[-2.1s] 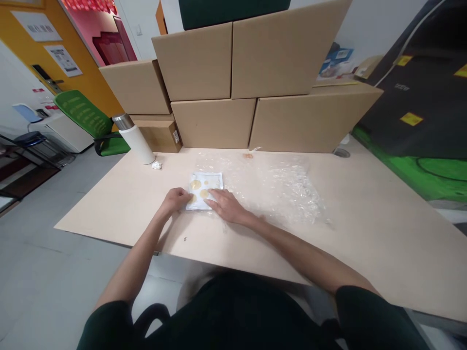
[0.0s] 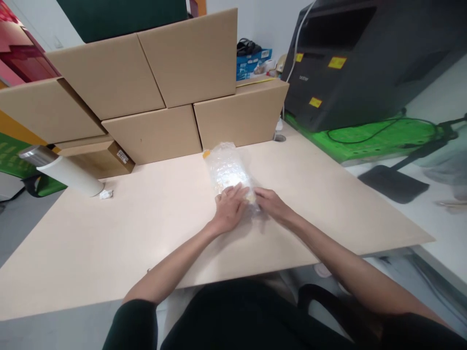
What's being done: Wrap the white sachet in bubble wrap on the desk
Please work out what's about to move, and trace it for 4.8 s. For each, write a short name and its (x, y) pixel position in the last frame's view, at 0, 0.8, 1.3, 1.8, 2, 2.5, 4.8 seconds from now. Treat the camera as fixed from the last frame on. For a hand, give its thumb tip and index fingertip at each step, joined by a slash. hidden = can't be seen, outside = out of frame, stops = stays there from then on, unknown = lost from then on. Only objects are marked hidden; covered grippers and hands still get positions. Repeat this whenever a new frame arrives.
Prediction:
white sachet with yellow circles: (233, 190) (226, 191) (219, 205) (216, 192) (217, 195) (217, 195) (188, 203)
clear bubble wrap sheet: (232, 181) (228, 186) (227, 212) (220, 197) (221, 199) (221, 202) (215, 202)
left hand: (246, 201)/(248, 189) (235, 196)/(230, 179) (171, 189)/(207, 182) (208, 191)/(190, 175) (211, 194)/(203, 178) (214, 222)/(205, 181) (158, 223)/(134, 217)

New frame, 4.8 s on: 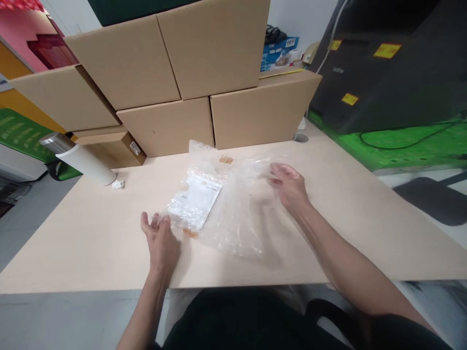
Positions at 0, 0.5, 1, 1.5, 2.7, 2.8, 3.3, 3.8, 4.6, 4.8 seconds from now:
white sachet with yellow circles: (197, 200) (196, 197) (172, 186) (176, 208) (178, 212) (177, 213) (173, 214) (172, 206) (209, 205) (210, 207)
clear bubble wrap sheet: (225, 201) (230, 203) (234, 195) (225, 193) (224, 198) (225, 199) (223, 200) (226, 201) (241, 197) (240, 196)
left hand: (167, 218)/(143, 211) (199, 221)/(195, 207) (154, 203)/(159, 204) (157, 228)/(154, 224) (155, 237)/(158, 230) (155, 237)/(158, 231) (150, 234)/(154, 236) (158, 225)/(152, 218) (213, 227)/(209, 210) (197, 215)/(185, 199)
right hand: (272, 166)/(275, 166) (247, 186)/(246, 185) (271, 179)/(248, 172) (267, 177)/(275, 175) (193, 213)/(198, 214) (192, 216)/(196, 217) (189, 217)/(193, 218) (184, 223)/(182, 226) (215, 211)/(221, 221) (217, 205)/(221, 217)

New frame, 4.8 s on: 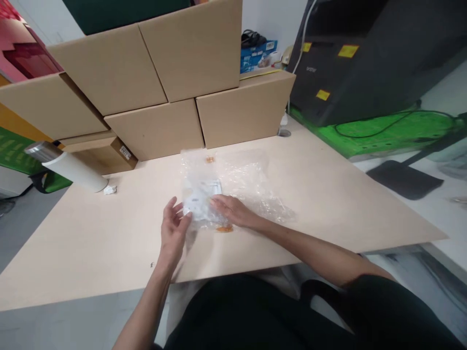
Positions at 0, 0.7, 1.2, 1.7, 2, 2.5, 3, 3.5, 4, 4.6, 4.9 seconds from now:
white sachet with yellow circles: (203, 202) (244, 190) (238, 188) (231, 203) (221, 189) (225, 194) (225, 195) (223, 193) (184, 184) (188, 194) (190, 197)
clear bubble wrap sheet: (230, 190) (245, 182) (239, 182) (235, 210) (223, 195) (225, 197) (226, 197) (226, 195) (206, 179) (216, 191) (215, 196)
left hand: (191, 211)/(178, 198) (272, 217)/(267, 200) (268, 215)/(266, 200) (191, 186)/(218, 188) (210, 186)/(193, 175) (217, 218)/(207, 179) (216, 217)/(208, 179) (238, 223)/(240, 198) (163, 181)/(168, 179) (174, 205)/(152, 187) (175, 216)/(176, 214)
right hand: (209, 200)/(214, 211) (276, 193)/(271, 189) (239, 180)/(248, 180) (236, 176)/(239, 178) (226, 173)/(230, 165) (237, 215)/(229, 178) (235, 213)/(228, 178) (243, 181)/(242, 172) (254, 169)/(257, 163) (258, 167)/(256, 172) (250, 175)/(251, 173)

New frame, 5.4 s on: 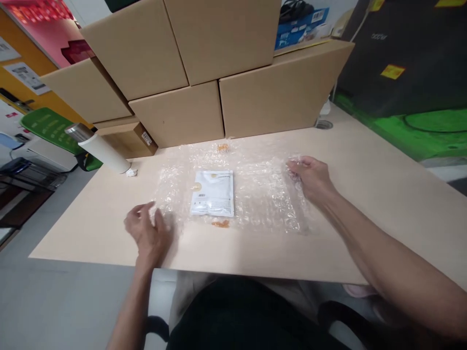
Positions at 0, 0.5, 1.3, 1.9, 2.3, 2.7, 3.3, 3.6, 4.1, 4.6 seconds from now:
white sachet with yellow circles: (213, 193) (200, 194) (174, 195) (181, 186) (212, 189) (208, 190) (252, 179) (251, 178) (254, 204) (239, 183)
clear bubble wrap sheet: (233, 188) (238, 189) (232, 189) (226, 186) (234, 183) (235, 182) (253, 172) (255, 173) (255, 208) (241, 190)
left hand: (159, 211)/(154, 204) (176, 198)/(175, 208) (156, 202)/(157, 205) (149, 185)/(173, 183) (221, 199)/(223, 191) (195, 187)/(185, 178) (268, 193)/(270, 182) (269, 198)/(270, 183) (234, 172)/(235, 162) (223, 176)/(211, 166)
right hand: (286, 163)/(293, 163) (286, 164)/(293, 165) (186, 204)/(183, 199) (183, 186)/(178, 196) (229, 184)/(225, 183) (210, 187)/(218, 197) (276, 187)/(269, 185) (267, 168)/(271, 172) (247, 191)/(247, 184) unknown

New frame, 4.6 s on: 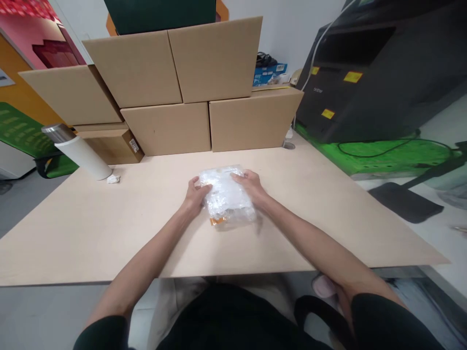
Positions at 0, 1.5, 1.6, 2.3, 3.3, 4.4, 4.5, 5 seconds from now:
white sachet with yellow circles: (225, 192) (228, 191) (227, 190) hidden (202, 204) (166, 203) (166, 204) (167, 219)
clear bubble wrap sheet: (228, 197) (230, 197) (229, 194) (225, 202) (225, 204) (223, 204) (224, 204) (215, 196)
left hand: (212, 184)/(200, 175) (240, 237)/(241, 196) (234, 218)/(241, 201) unknown

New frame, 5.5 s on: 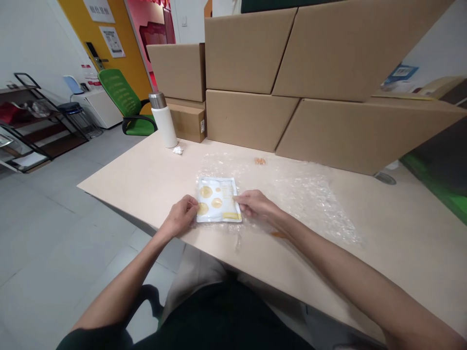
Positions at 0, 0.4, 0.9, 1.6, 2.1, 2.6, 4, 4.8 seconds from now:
white sachet with yellow circles: (218, 199) (217, 201) (219, 200) (218, 195) (256, 186) (260, 193) (258, 199) (314, 198)
clear bubble wrap sheet: (276, 198) (276, 199) (276, 199) (278, 196) (291, 191) (294, 194) (288, 200) (316, 190)
left hand: (199, 207)/(196, 206) (198, 207)/(193, 196) (199, 208)/(194, 199) (206, 207)/(198, 198) (262, 214)/(270, 194) (276, 230)/(279, 208) (248, 198)/(235, 180) (329, 212)/(323, 201)
right hand: (233, 199)/(241, 204) (236, 203)/(240, 207) (237, 203)/(244, 205) (232, 204)/(234, 207) (252, 201)/(250, 201) (278, 198)/(267, 197) (275, 198)/(271, 195) unknown

